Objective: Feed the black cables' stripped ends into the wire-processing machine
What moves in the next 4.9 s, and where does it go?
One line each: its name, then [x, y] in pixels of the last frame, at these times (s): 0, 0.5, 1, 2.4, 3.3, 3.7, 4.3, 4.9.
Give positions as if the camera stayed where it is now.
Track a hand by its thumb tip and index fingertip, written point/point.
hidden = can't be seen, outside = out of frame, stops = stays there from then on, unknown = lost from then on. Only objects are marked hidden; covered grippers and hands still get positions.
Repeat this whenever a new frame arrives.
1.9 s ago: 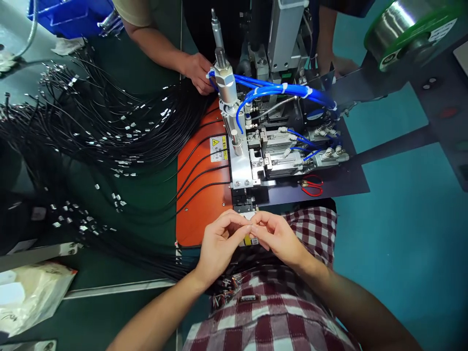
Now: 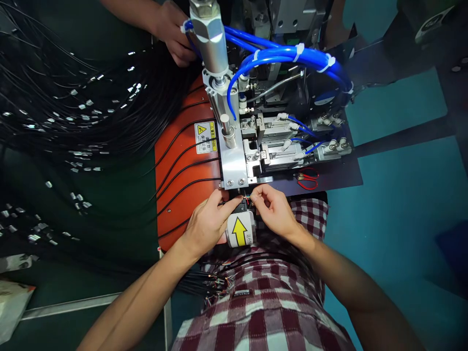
black cable with stripped end: [173, 230] [173, 230] [173, 228] [172, 229] [172, 230] [172, 230] [172, 229] [163, 236]
left hand: [230, 207]/[242, 198] [229, 209]/[240, 198] [231, 208]/[241, 198] [231, 207]/[241, 198] [232, 209]/[241, 199] [232, 210]/[241, 200] [233, 211]/[241, 199] [209, 224]/[209, 203]

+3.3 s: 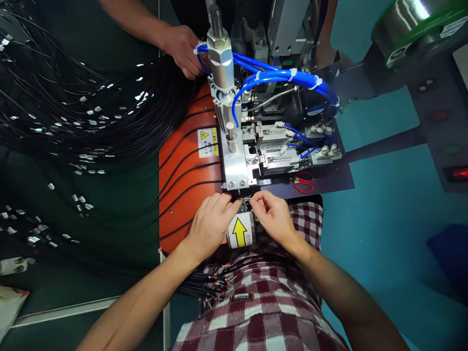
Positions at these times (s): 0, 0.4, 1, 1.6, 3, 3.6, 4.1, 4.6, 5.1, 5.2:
black cable with stripped end: [174, 231] [174, 231] [174, 230] [165, 237] [161, 203] stops
black cable with stripped end: hidden hidden hidden hidden hidden [128, 281] [58, 289] [167, 251] [173, 243] [173, 244]
left hand: [233, 210]/[241, 200] [232, 211]/[241, 202] [233, 212]/[241, 201] [210, 225]/[211, 204] [195, 271]/[195, 272] [189, 267]/[197, 265] [130, 270]/[138, 256] [225, 238]/[232, 227] [246, 226]/[246, 231] [245, 226]/[244, 231]
right hand: [251, 201]/[252, 205] [253, 194]/[252, 199] [248, 194]/[251, 203] [249, 194]/[252, 202] [294, 212]/[289, 214] [264, 245]/[265, 253] [251, 253]/[248, 241] [251, 226]/[252, 226] [261, 219]/[262, 222] [259, 222]/[260, 227]

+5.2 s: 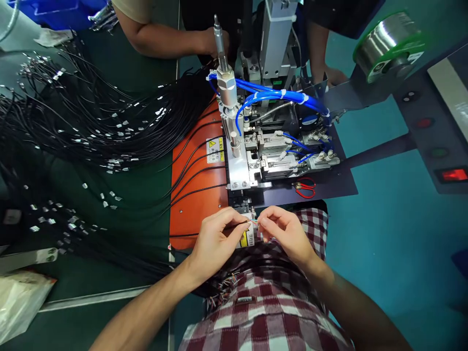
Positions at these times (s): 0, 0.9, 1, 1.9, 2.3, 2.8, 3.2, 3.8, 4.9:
black cable with stripped end: [183, 235] [177, 242] [177, 241] [179, 242] [179, 241] [180, 241] [180, 241] [180, 242] [179, 248]
left hand: [247, 223]/[246, 228] [243, 213]/[245, 218] [241, 213]/[242, 218] [248, 220]/[244, 223] [246, 220]/[244, 221] [249, 221]/[245, 221] [248, 222]/[246, 223] [244, 222]/[242, 223] [244, 222]/[242, 224]
right hand: [259, 219]/[261, 225] [245, 222]/[249, 227] [245, 221]/[249, 226] [248, 220]/[248, 218] [247, 219]/[250, 222] [249, 220]/[250, 222] [249, 222]/[250, 223] [244, 221]/[249, 223] [241, 232]/[242, 232]

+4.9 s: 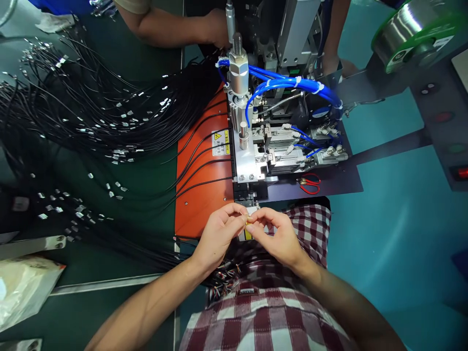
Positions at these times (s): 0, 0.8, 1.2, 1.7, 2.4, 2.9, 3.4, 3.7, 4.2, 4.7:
right hand: [247, 225]/[248, 225] [253, 215]/[256, 223] [257, 217]/[258, 222] [259, 216]/[258, 216] [260, 222]/[252, 222] [260, 223]/[255, 218] [258, 221]/[257, 222] [258, 218]/[257, 221] [254, 219]/[254, 217] [254, 216]/[254, 216]

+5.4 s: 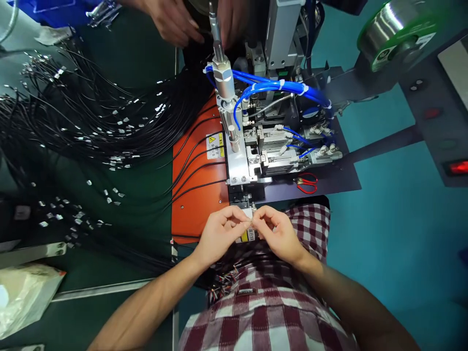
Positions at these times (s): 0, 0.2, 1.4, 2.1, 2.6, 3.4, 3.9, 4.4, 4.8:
black cable with stripped end: [184, 236] [185, 238] [183, 217] stops
left hand: [249, 223]/[247, 226] [248, 219]/[248, 221] [236, 204]/[246, 197] stops
right hand: [252, 219]/[254, 227] [252, 215]/[254, 222] [253, 193]/[254, 199] [252, 193]/[255, 200] [252, 192]/[254, 199] [255, 195]/[254, 198] [257, 194]/[255, 196] [255, 192]/[254, 198] [251, 202]/[253, 205]

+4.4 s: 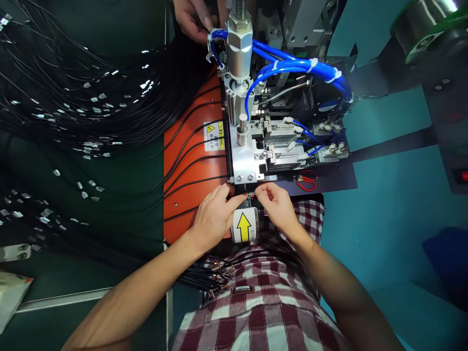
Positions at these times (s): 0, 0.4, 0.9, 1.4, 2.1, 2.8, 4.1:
left hand: [234, 203]/[245, 195] [236, 202]/[245, 196] [236, 202]/[247, 196] [235, 202]/[247, 196] [239, 207]/[248, 195] [235, 204]/[247, 196] [229, 260]/[233, 253]
right hand: [258, 190]/[256, 196] [253, 201]/[255, 203] [257, 195]/[258, 199] [254, 190]/[256, 198] [260, 187]/[256, 199] [256, 189]/[255, 197] [256, 242]/[255, 249]

